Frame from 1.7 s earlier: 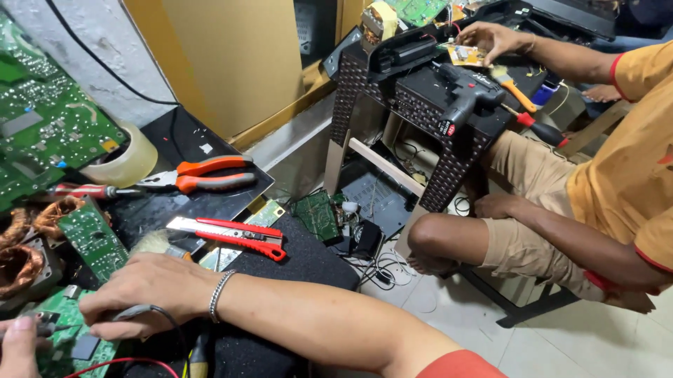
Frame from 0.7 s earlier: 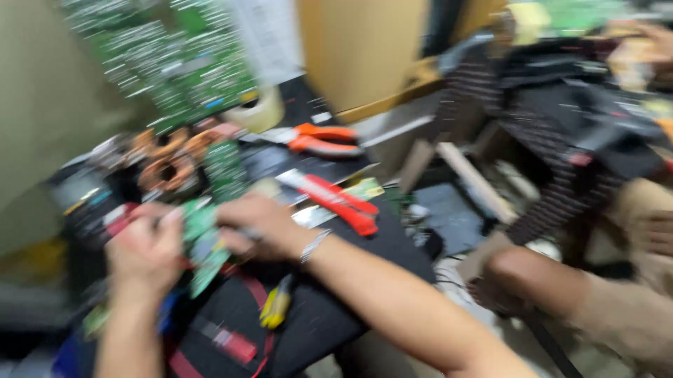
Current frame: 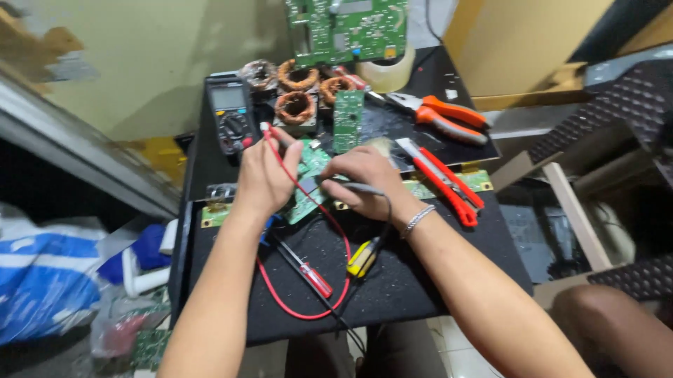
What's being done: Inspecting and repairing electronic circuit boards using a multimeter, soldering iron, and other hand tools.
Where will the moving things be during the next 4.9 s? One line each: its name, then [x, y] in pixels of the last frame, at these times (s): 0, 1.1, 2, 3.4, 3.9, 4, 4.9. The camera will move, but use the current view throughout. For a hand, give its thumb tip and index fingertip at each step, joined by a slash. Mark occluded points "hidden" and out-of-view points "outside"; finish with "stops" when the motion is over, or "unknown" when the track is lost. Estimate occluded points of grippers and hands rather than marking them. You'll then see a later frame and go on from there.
small green circuit board with square chip: [307, 183] [321, 181] [313, 179] [305, 168] [315, 175] [316, 174] [320, 195]
red multimeter probe with lead: [276, 139] [303, 147] [289, 147] [283, 146] [286, 144] [284, 141] [271, 138]
black multimeter probe with lead: [355, 187] [341, 183] hidden hidden hidden hidden [384, 147]
paintbrush with orange handle: [383, 151] [375, 144] [371, 131] [365, 176] [377, 145] [374, 146] [368, 164]
left hand: [299, 141]/[295, 149] [307, 156]/[318, 131] [293, 159]/[288, 127] [292, 146]/[288, 118] [295, 150]/[291, 123] [292, 145]/[290, 120] [287, 129]/[297, 127]
right hand: [324, 183]/[326, 178] [382, 162]/[383, 141] [371, 150]/[363, 119] [342, 169]/[327, 158] [371, 149]/[360, 118] [383, 153]/[365, 118] [385, 142]/[382, 134]

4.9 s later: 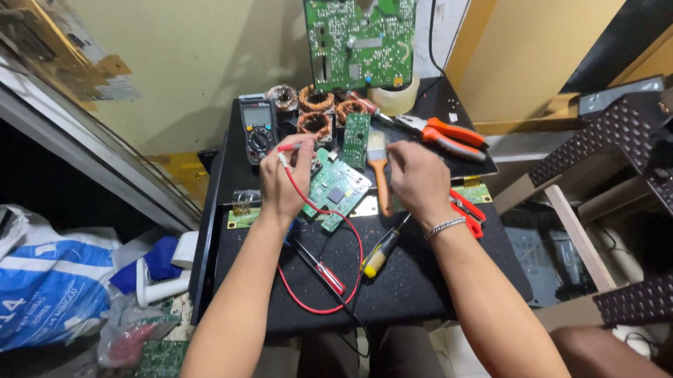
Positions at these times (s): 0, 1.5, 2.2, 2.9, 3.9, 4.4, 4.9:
red multimeter probe with lead: [296, 146] [303, 149] [332, 170] stops
black multimeter probe with lead: [393, 158] [394, 122] [410, 145] [384, 159] stops
left hand: [310, 138]/[318, 137] [317, 145]/[321, 145] [346, 176]/[348, 172] stops
right hand: [394, 153]/[392, 146] [392, 139]/[399, 139] [385, 142]/[380, 159] [361, 164]/[366, 170] [366, 162]/[370, 171] stops

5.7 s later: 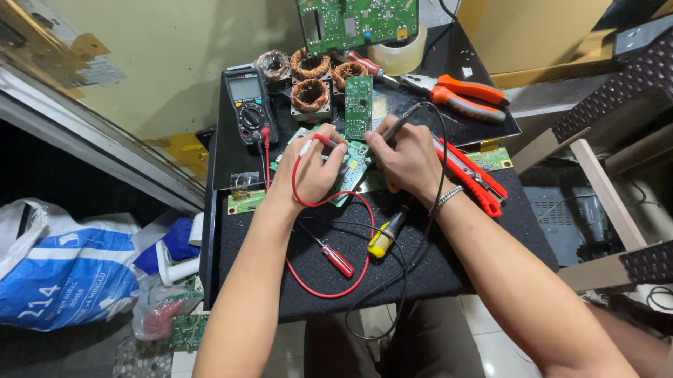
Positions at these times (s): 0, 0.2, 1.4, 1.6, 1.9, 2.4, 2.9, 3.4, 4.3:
small green circuit board with square chip: [345, 170] [345, 170] [345, 170] [345, 170] [345, 170] [345, 170] [345, 170] [345, 170] [331, 163]
red multimeter probe with lead: [329, 142] [329, 142] [332, 149] [332, 148] [335, 148] [332, 148] [330, 147] [330, 147] [293, 141]
black multimeter probe with lead: [395, 127] [398, 125] [414, 120] [417, 119] [414, 119] [408, 121] [411, 121] [408, 122] [368, 188]
paintbrush with orange handle: [380, 112] [380, 112] [380, 112] [380, 112] [380, 112] [380, 112] [380, 112] [380, 112] [382, 138]
left hand: [345, 146]/[343, 144] [344, 146]/[343, 145] [349, 154]/[351, 155] [349, 153]/[353, 152] [351, 152]/[354, 151] [350, 153]/[352, 151] [348, 153]/[348, 155] [349, 152]/[350, 151] [303, 133]/[303, 120]
right hand: [370, 133]/[375, 143] [373, 131]/[379, 142] [368, 130]/[376, 140] [369, 130]/[376, 141] [370, 129]/[376, 139] [369, 128]/[375, 138] [369, 129]/[374, 138] [370, 129]/[377, 139] [382, 138]/[387, 128]

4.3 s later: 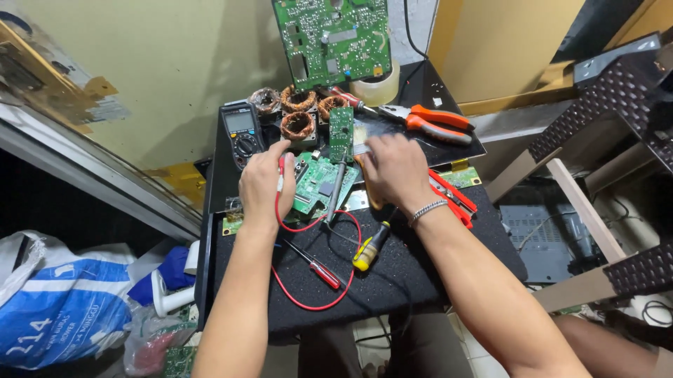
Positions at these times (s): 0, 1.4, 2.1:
red multimeter probe with lead: [282, 165] [294, 166] [296, 166]
paintbrush with orange handle: [364, 161] [346, 152] [365, 167]
left hand: [290, 158]/[290, 146] [299, 175]/[297, 143] [297, 177]/[297, 145]
right hand: [362, 160]/[366, 151] [340, 172]/[338, 155] [360, 149]/[369, 169]

